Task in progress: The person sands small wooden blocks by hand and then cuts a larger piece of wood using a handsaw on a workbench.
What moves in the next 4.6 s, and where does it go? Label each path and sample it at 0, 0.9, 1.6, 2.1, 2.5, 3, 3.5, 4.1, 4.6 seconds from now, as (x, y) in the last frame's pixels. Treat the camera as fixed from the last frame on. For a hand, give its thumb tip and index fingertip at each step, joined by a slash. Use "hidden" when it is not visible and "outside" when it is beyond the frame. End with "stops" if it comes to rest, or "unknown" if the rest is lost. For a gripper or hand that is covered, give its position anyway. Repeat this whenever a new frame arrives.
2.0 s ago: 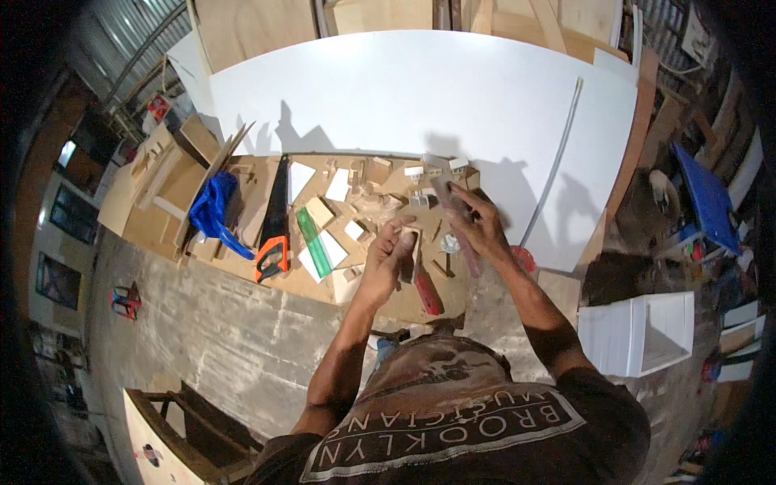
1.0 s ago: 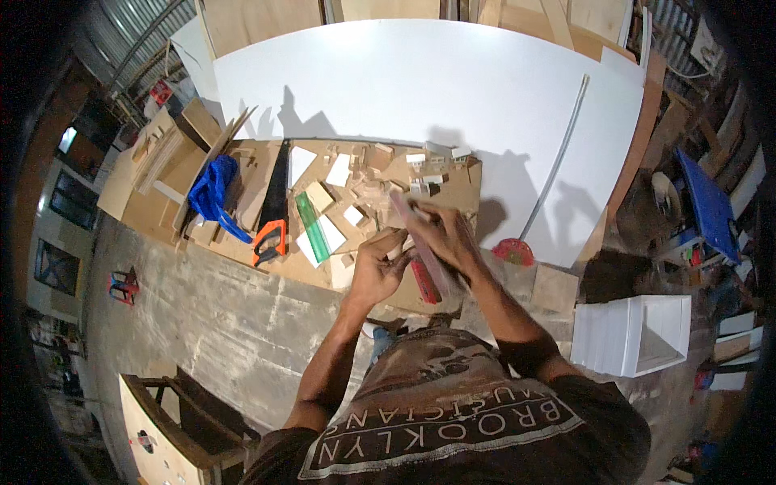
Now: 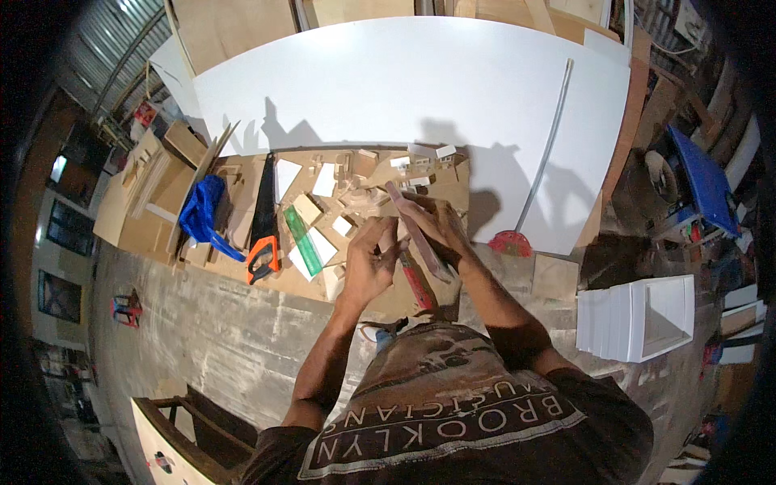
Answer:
white-backed sanding block: (418, 233) (419, 259) (420, 231) (423, 263) (440, 282) (376, 253) (319, 218) (251, 262) (260, 246)
small narrow wooden block: (400, 233) (371, 237) (382, 246) (383, 268) (335, 319) (299, 355) (262, 327) (251, 281) (252, 262)
left hand: (405, 245)/(398, 224) (377, 238)/(383, 224) (370, 238)/(388, 250) (376, 255)/(389, 265) (356, 303)/(361, 292) (301, 348)/(300, 347) (252, 323)/(259, 314) (239, 265)/(247, 252) (244, 252)/(258, 247)
right hand: (403, 207)/(407, 199) (397, 234)/(398, 210) (392, 212)/(399, 199) (396, 250)/(401, 237) (420, 268)/(423, 271) (357, 238)/(364, 237) (329, 228)/(312, 209) (265, 284)/(244, 263) (257, 252)/(253, 222)

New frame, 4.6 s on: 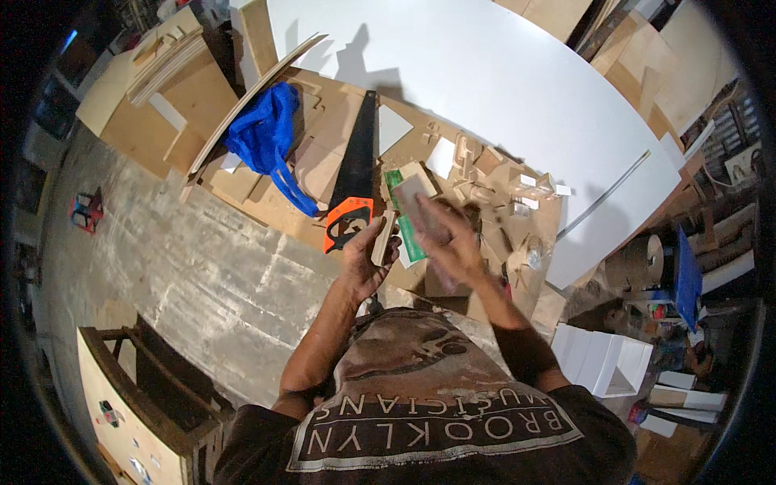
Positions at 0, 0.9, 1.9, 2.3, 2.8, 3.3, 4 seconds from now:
white-backed sanding block: (427, 230) (541, 275) (592, 310) (568, 320) (477, 254) (421, 193) (428, 204)
small narrow wooden block: (383, 238) (510, 278) hidden hidden (410, 324) (336, 343) (380, 281)
left hand: (375, 222)/(394, 220) (510, 260)/(522, 258) (572, 289)/(579, 292) (546, 289)/(556, 289) (407, 322)/(403, 308) (314, 337)/(332, 324) (367, 270)/(378, 258)
right hand: (418, 236)/(424, 194) (525, 279)/(542, 252) (587, 302)/(604, 281) (554, 325)/(571, 299) (470, 241)/(478, 215) (417, 209)/(417, 182) (453, 274)/(449, 258)

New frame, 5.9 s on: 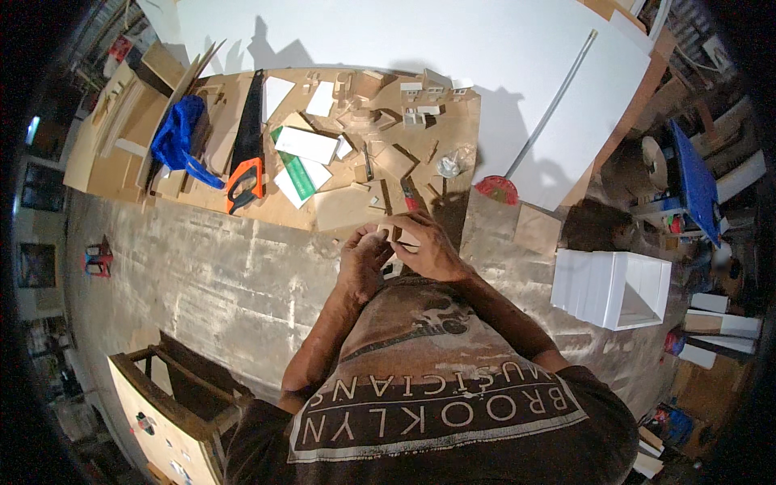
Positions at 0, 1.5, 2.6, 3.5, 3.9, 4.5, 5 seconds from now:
small narrow wooden block: (388, 234) (324, 206) (334, 201) (334, 201) (315, 210) (334, 198) (334, 199)
left hand: (378, 233)/(379, 228) (334, 208)/(334, 205) (322, 334)/(319, 329) (292, 325)/(290, 324) (319, 218)/(311, 205) (329, 204)/(328, 185) (317, 215)/(304, 194)
right hand: (396, 244)/(389, 219) (378, 212)/(378, 202) (452, 229)/(454, 226) (467, 216)/(470, 232) stops

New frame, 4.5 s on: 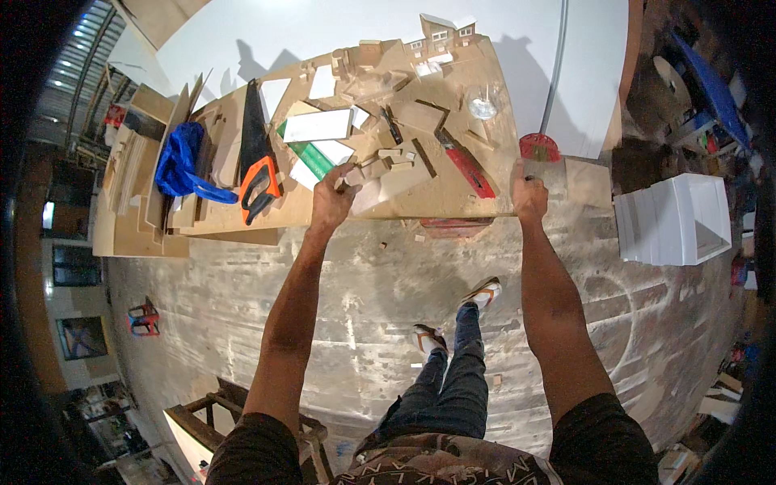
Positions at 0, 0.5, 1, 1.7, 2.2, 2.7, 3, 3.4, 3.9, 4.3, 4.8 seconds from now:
flat rectangular wood piece: (481, 137) (481, 137) (481, 137) (481, 137) (481, 137) (481, 137) (480, 138) (478, 138) (448, 129) (439, 117) (459, 127)
left hand: (358, 187)/(351, 166) (346, 202)/(325, 182) (273, 228)/(289, 224) (279, 224)/(304, 229) (276, 226)/(302, 239) (274, 223)/(302, 236) (277, 232)/(308, 240) stops
right hand: (520, 160)/(526, 183) (519, 163)/(528, 185) (515, 164)/(523, 187) (526, 175)/(534, 195) (521, 180)/(527, 202) (521, 179)/(526, 195) (479, 148)/(492, 143) (483, 145)/(491, 143) (464, 136)/(468, 134) (448, 129)/(447, 129) (472, 131)/(480, 132)

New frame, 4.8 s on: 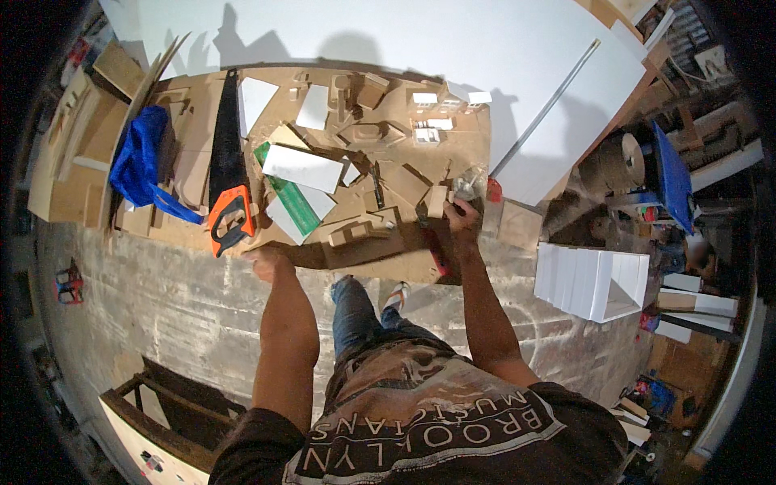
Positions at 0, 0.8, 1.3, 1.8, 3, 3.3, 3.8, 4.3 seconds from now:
flat rectangular wood piece: (438, 201) (461, 216) (440, 205) (443, 214) (425, 335) (413, 336) (375, 335) (315, 309)
left hand: (242, 254)/(269, 262) (241, 253)/(268, 260) (243, 253)/(269, 261) (243, 251)/(270, 261) (409, 318)/(401, 299) (407, 320)/(393, 302) (373, 316)/(367, 301) (325, 288)/(328, 281)
right hand: (445, 202)/(450, 199) (457, 210)/(463, 204) (436, 215)/(451, 191) (454, 209)/(460, 197) (417, 316)/(413, 291) (411, 316)/(403, 295) (384, 307)/(380, 300) (342, 286)/(344, 284)

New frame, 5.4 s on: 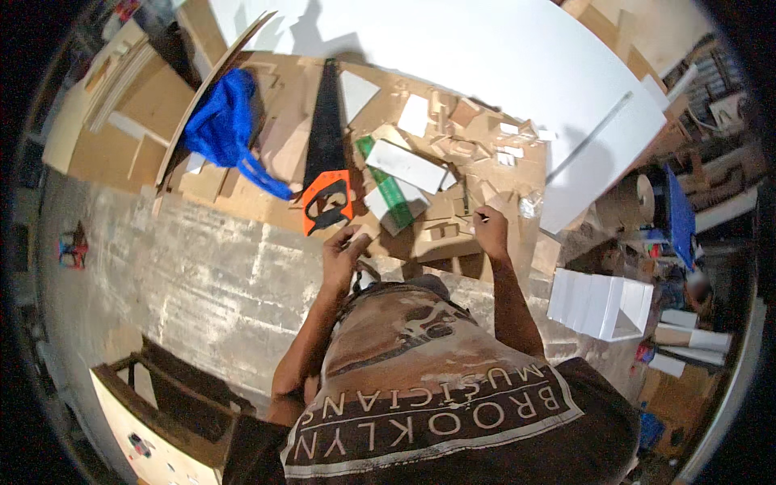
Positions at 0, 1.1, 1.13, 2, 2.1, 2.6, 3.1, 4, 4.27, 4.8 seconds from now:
flat rectangular wood piece: (363, 232) (347, 236) (347, 235) (339, 245) (325, 249) (291, 293) (371, 275) (515, 329) (539, 278) (520, 262)
handsaw with orange handle: (326, 162) (326, 162) (326, 162) (326, 162) (326, 162) (335, 146) (605, 256) (533, 412) (544, 396) (554, 379)
left hand: (364, 237)/(365, 233) (349, 241)/(344, 227) (349, 240)/(344, 227) (341, 248)/(335, 239) (330, 251)/(324, 241) (293, 291)/(288, 284) (376, 282)/(368, 268) (513, 340)/(514, 325) (533, 285)/(537, 270) (513, 266)/(524, 252)
right hand: (474, 212)/(475, 211) (472, 171)/(475, 165) (472, 171)/(475, 166) (402, 196)/(404, 187) (361, 199)/(370, 191) (363, 168)/(362, 162) (621, 310)/(620, 282) (536, 413)/(534, 411) (545, 407)/(543, 403) (547, 402)/(548, 391)

